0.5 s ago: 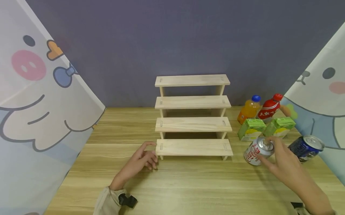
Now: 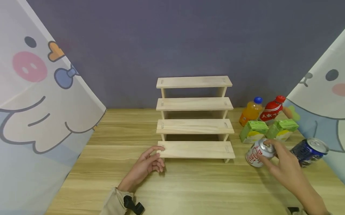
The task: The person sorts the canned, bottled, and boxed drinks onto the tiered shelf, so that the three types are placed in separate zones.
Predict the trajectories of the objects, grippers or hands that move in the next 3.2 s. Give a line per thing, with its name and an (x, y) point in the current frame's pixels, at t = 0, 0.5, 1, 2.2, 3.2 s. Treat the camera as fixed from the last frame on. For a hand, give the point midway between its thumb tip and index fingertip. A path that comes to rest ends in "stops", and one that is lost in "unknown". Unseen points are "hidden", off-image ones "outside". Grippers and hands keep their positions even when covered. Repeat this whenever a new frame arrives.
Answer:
silver Coca-Cola can: (259, 153) (257, 147) (252, 126) (199, 78) (174, 69)
right hand: (266, 153) (263, 148) (258, 125) (197, 70) (167, 57)

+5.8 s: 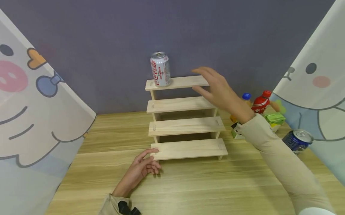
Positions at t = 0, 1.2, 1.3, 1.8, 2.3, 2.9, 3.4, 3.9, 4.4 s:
blue soda can: (298, 142) (298, 142) (298, 142) (298, 142) (298, 142) (298, 142) (284, 141) (284, 142) (280, 138)
right hand: (193, 78) (229, 115) (233, 118) (252, 126) (270, 129) (297, 129) (303, 134) (302, 139) (298, 134)

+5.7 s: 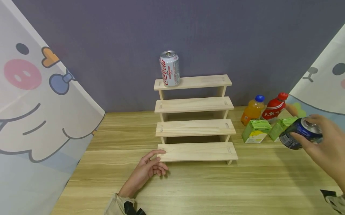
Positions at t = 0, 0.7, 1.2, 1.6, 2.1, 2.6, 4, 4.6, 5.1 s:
blue soda can: (301, 133) (272, 119) (252, 107) (240, 98) (229, 88) (218, 79) (209, 67) stops
right hand: (308, 125) (275, 116) (253, 105) (240, 95) (228, 84) (216, 73) (204, 53) (205, 55) (210, 58)

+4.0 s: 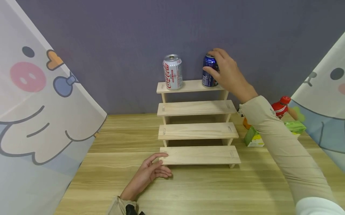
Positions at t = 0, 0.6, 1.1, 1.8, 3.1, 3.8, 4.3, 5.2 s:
right hand: (208, 57) (209, 59) (213, 62) (228, 79) (251, 124) (258, 130) stops

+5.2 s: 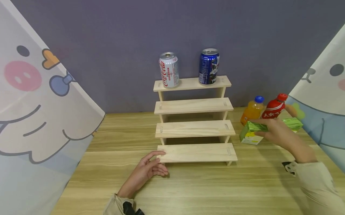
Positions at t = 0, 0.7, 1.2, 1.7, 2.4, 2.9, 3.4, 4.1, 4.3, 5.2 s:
green juice box: (253, 133) (255, 131) (253, 126) (249, 120) (228, 115) (212, 108) (196, 102) (182, 96) (179, 95) (174, 95)
right hand: (256, 130) (260, 127) (258, 124) (253, 118) (234, 112) (216, 105) (200, 99) (181, 90) (177, 90) (171, 86)

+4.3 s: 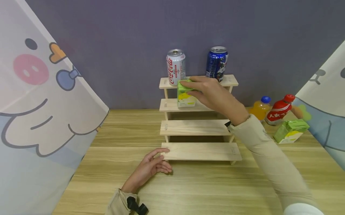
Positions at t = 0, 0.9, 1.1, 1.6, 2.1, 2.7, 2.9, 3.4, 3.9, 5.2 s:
right hand: (184, 88) (178, 84) (180, 84) (181, 84) (188, 86) (202, 95) (210, 100) (229, 113) (248, 119) (283, 117)

